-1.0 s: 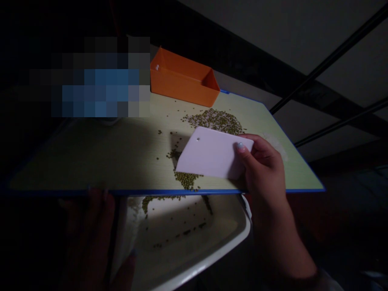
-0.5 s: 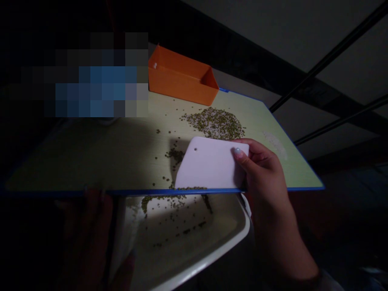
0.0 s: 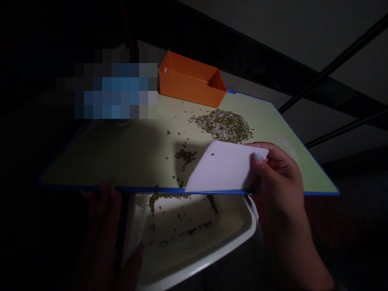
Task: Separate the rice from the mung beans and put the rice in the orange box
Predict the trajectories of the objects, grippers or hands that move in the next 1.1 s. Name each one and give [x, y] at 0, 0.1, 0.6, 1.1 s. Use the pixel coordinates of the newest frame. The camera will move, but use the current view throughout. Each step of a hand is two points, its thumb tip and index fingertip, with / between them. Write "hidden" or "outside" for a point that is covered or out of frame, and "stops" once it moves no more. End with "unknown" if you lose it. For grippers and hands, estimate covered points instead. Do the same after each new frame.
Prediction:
white plastic scraper: [226, 167] [225, 160] [200, 160] [203, 173]
loose cluster of mung beans: [185, 155] [185, 155] [171, 191] hidden
right hand: [247, 156]/[246, 149] [250, 154]/[249, 150] [222, 150]/[222, 147] [229, 162]/[227, 156]

